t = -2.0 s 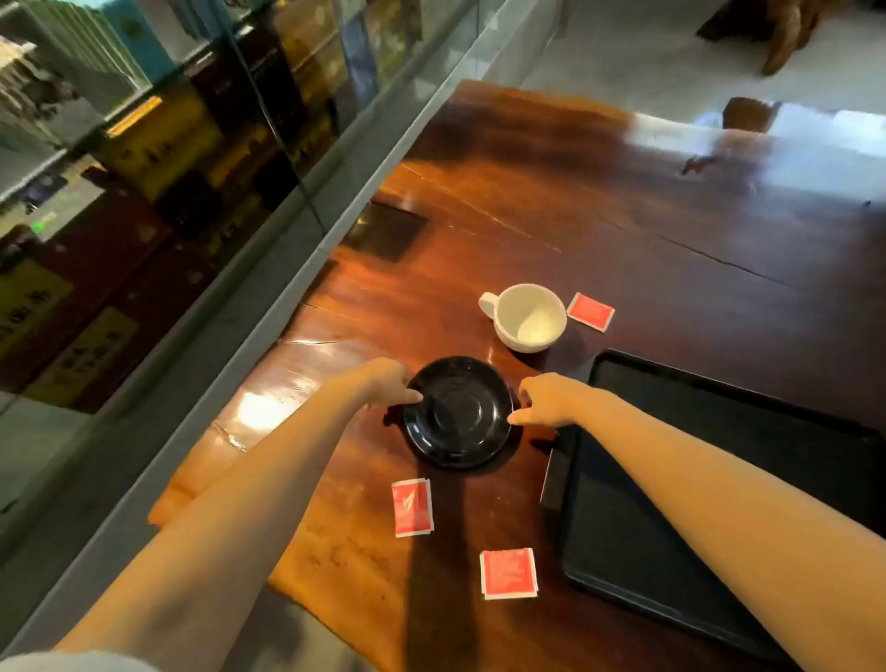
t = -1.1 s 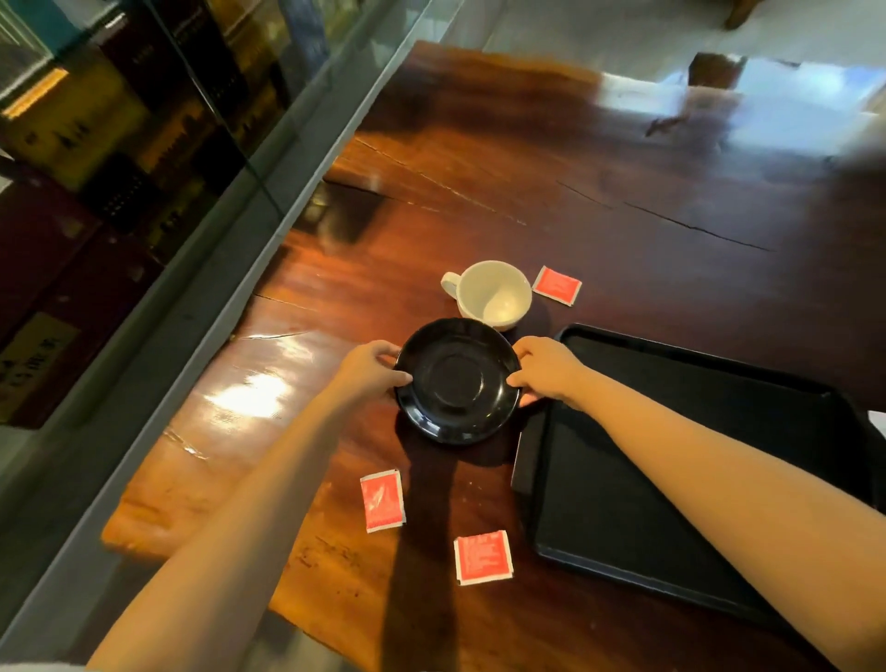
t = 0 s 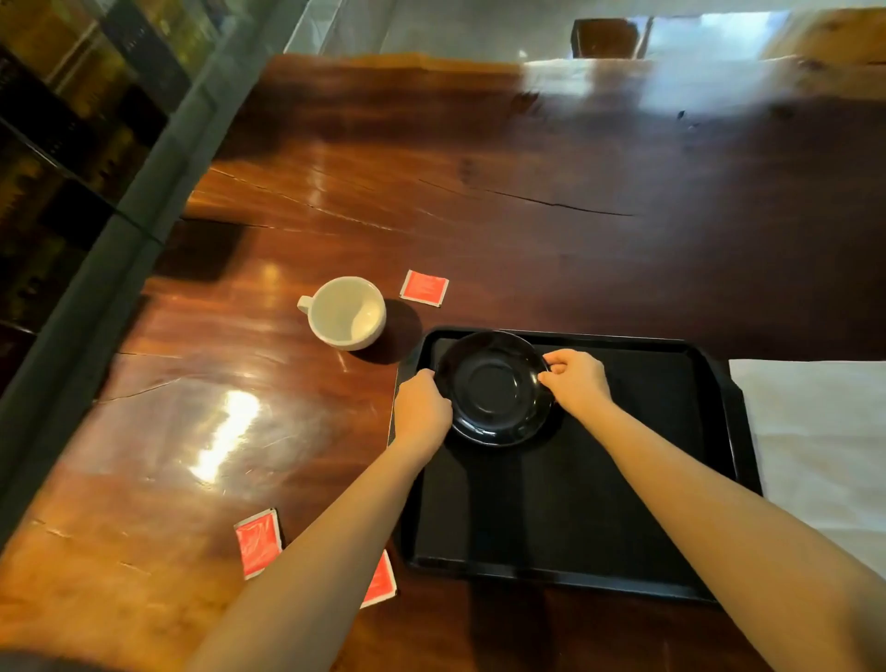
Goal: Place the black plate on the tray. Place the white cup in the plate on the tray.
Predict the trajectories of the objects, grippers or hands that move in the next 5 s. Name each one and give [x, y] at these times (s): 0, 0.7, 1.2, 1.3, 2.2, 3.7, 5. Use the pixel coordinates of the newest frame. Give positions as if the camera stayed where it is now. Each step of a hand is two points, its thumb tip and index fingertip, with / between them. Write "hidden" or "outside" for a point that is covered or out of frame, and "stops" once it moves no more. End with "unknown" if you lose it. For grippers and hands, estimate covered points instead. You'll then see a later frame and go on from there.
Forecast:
black plate: [493, 387] [494, 392] [492, 392] [493, 414] stops
white cup: [346, 312] [346, 312] [346, 312] [346, 312] [350, 313] [498, 381] [494, 382]
left hand: [441, 400]/[439, 385] [435, 397]/[433, 382] [432, 377]/[427, 365] [424, 374]/[421, 360] [313, 328]/[305, 286] [444, 379]/[452, 359] [435, 387]/[447, 373]
right hand: [544, 375]/[542, 359] [542, 384]/[542, 368] [525, 379]/[541, 343] [510, 372]/[527, 330] [354, 353]/[371, 288] [516, 433]/[510, 350] [520, 427]/[516, 355]

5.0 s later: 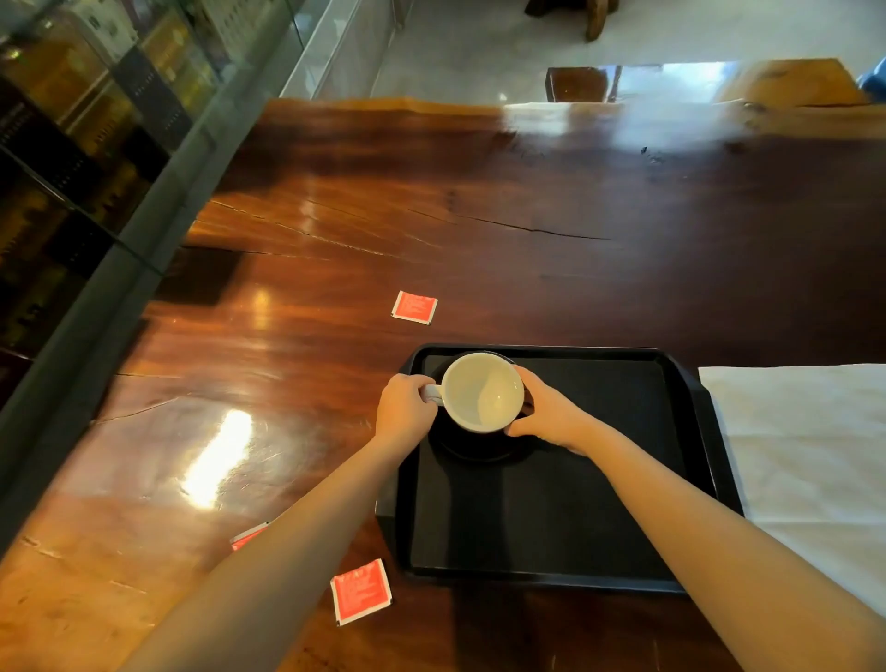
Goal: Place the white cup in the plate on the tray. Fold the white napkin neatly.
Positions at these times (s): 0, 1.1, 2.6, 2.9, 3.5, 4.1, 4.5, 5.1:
white cloth napkin: [795, 407] [795, 407] [795, 407] [734, 448] [727, 441] [688, 436] [697, 428] [706, 422]
left hand: [426, 399]/[438, 386] [625, 434]/[602, 431] [849, 479]/[824, 429] outside outside [824, 517]/[813, 498] outside/[826, 489] [810, 592]/[799, 545]
right hand: [507, 433]/[501, 367] [695, 470]/[685, 412] outside outside outside [821, 411]/[825, 422] [840, 422]/[807, 413] [810, 517]/[837, 531]

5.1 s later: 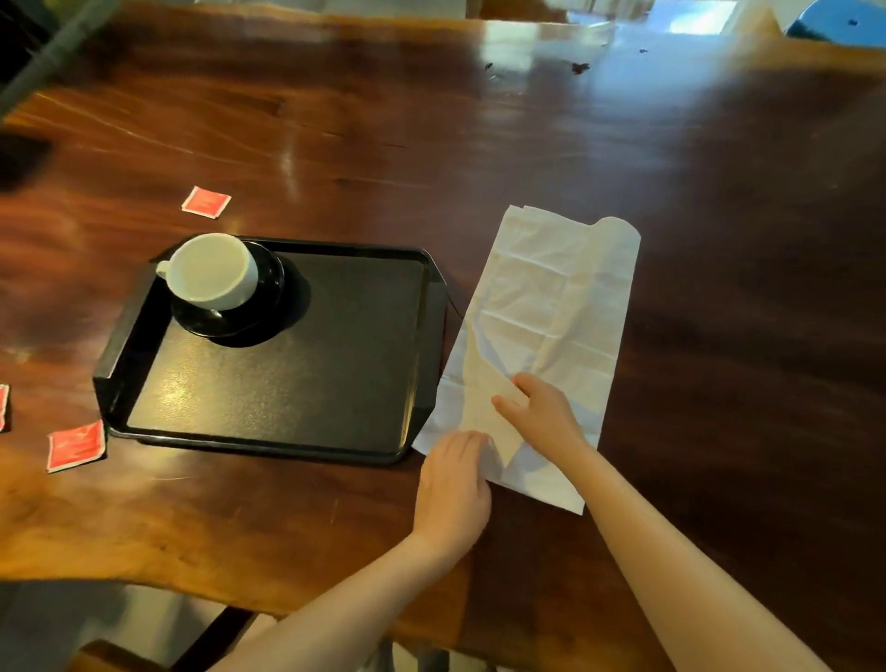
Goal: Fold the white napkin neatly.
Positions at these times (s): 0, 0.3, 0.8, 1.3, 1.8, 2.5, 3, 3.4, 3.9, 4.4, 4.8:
white cloth napkin: [537, 349] [546, 354] [547, 354] [549, 355] [547, 362] [581, 404] [574, 395] [578, 394] [574, 391] [628, 401] [630, 371]
left hand: [477, 460]/[484, 422] [500, 503]/[512, 452] [445, 477]/[441, 442] [437, 463]/[440, 446] [455, 461]/[450, 452] [456, 456]/[458, 448] [458, 457]/[461, 450] [457, 461]/[458, 451] [452, 466]/[458, 453] [484, 398]/[490, 402] [512, 262]/[514, 253]
right hand: [497, 396]/[511, 406] [510, 418]/[509, 420] [465, 462]/[466, 442] [459, 467]/[461, 468] [515, 452]/[507, 437] [574, 352]/[578, 347] [598, 246]/[595, 241] [583, 240]/[575, 241] [570, 233]/[568, 234] [677, 261]/[676, 260] [800, 346]/[805, 346]

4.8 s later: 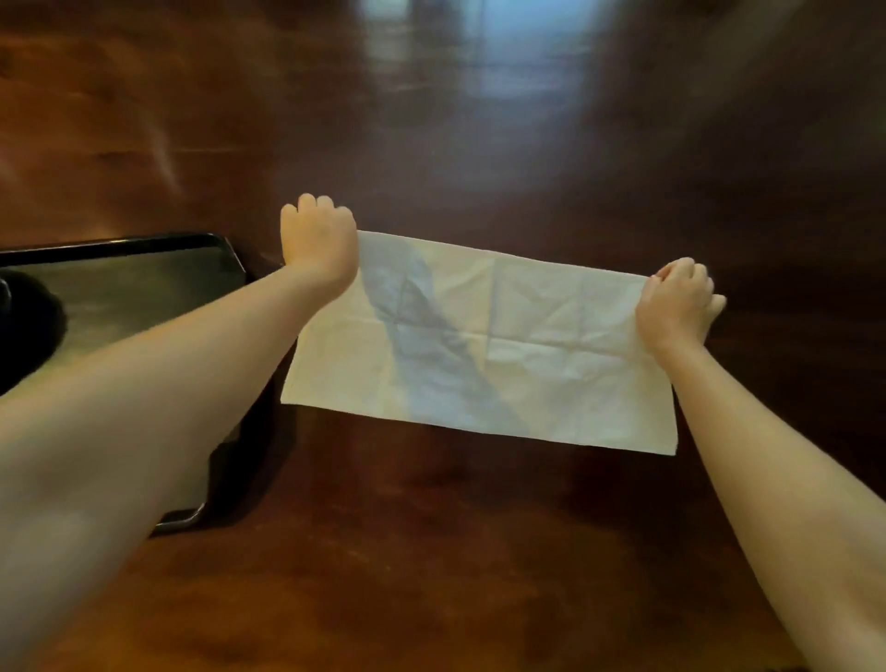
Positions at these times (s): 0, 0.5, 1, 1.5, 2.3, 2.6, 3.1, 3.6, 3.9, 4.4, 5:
white cloth napkin: [487, 341] [482, 340] [482, 338] [485, 333] [495, 321] [501, 295] [497, 290] [491, 286] [488, 284] [481, 282] [494, 283]
left hand: [331, 231]/[335, 220] [443, 302]/[429, 256] [503, 327]/[493, 287] [382, 314]/[365, 266] [342, 335]/[368, 327] [344, 223]/[351, 238] [343, 217]/[339, 231] [451, 275]/[448, 238] [440, 271]/[421, 226] [565, 273]/[562, 232] [415, 239]/[390, 198]
right hand: [667, 276]/[673, 274] [490, 299]/[504, 258] [585, 303]/[604, 265] [589, 305]/[603, 267] [654, 412]/[636, 386] [685, 316]/[677, 310] [669, 278]/[672, 299] [464, 268]/[464, 233] [539, 272]/[551, 235] [599, 280]/[612, 246] [601, 282]/[615, 249]

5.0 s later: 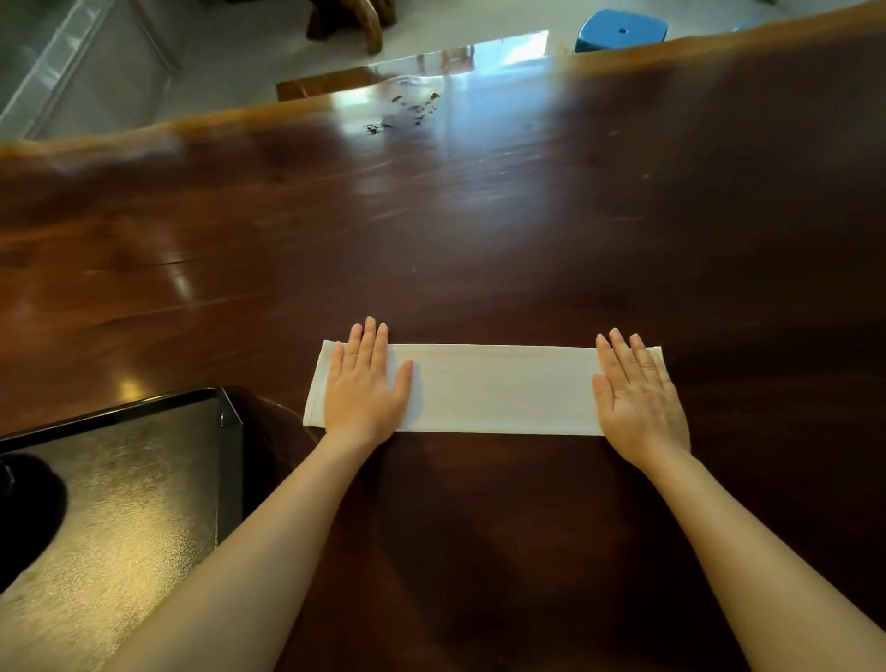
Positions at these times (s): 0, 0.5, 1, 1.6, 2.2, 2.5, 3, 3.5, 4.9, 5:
white cloth napkin: [493, 388] [486, 390] [483, 389] [437, 387] [432, 388] [430, 388] [443, 385] [446, 385] [481, 396] [475, 402]
left hand: [408, 358]/[380, 321] [463, 369]/[444, 321] [516, 399]/[506, 351] [478, 391]/[463, 346] [485, 385]/[475, 342] [502, 402]/[487, 353] [441, 375]/[420, 332] [348, 361]/[324, 356] [482, 385]/[463, 345] [463, 380]/[463, 348]
right hand: [600, 373]/[607, 335] [669, 416]/[699, 394] [641, 394]/[646, 386] [524, 400]/[525, 359] [498, 412]/[500, 367] [520, 377]/[511, 333] [500, 405]/[507, 350] [498, 402]/[507, 348] [493, 406]/[512, 354] [484, 426]/[513, 374]

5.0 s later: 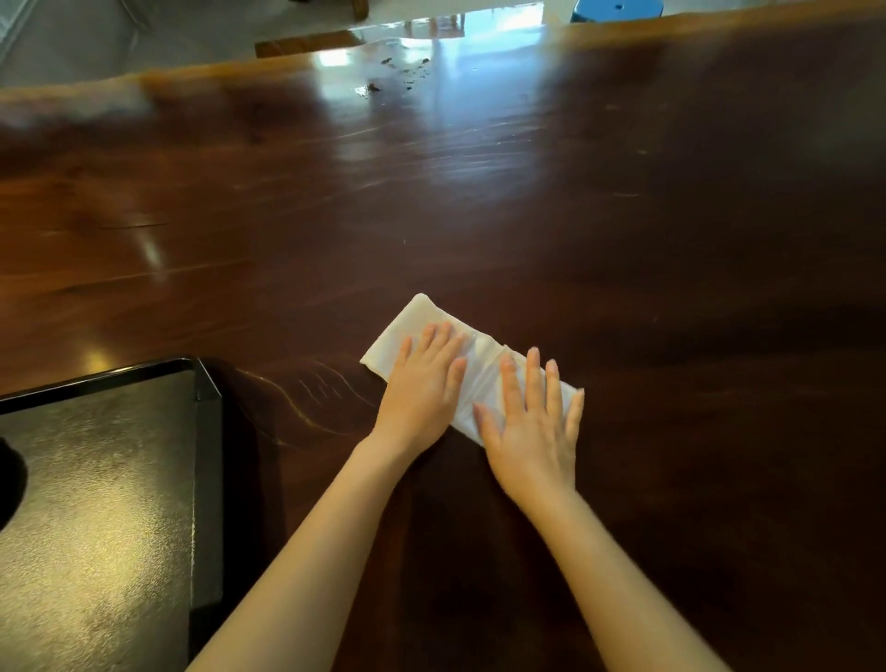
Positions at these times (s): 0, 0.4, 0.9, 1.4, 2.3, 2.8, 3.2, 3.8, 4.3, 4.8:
white cloth napkin: [471, 377] [450, 415] [427, 430] [428, 428] [431, 429] [420, 419] [425, 423] [420, 420] [417, 422] [416, 414]
left hand: [459, 354]/[459, 321] [411, 401]/[397, 372] [397, 419]/[392, 382] [386, 393]/[387, 372] [387, 336]/[371, 312] [385, 344]/[377, 309] [386, 361]/[384, 327] [375, 355]/[380, 319] [390, 440]/[377, 408] [369, 424]/[372, 419]
right hand: [479, 401]/[510, 349] [503, 426]/[508, 381] [477, 435]/[478, 410] [466, 391]/[460, 368] [465, 399]/[462, 395] [459, 367]/[455, 357] [410, 363]/[414, 318] [418, 366]/[424, 314] [460, 431]/[459, 408] [460, 423]/[457, 412]

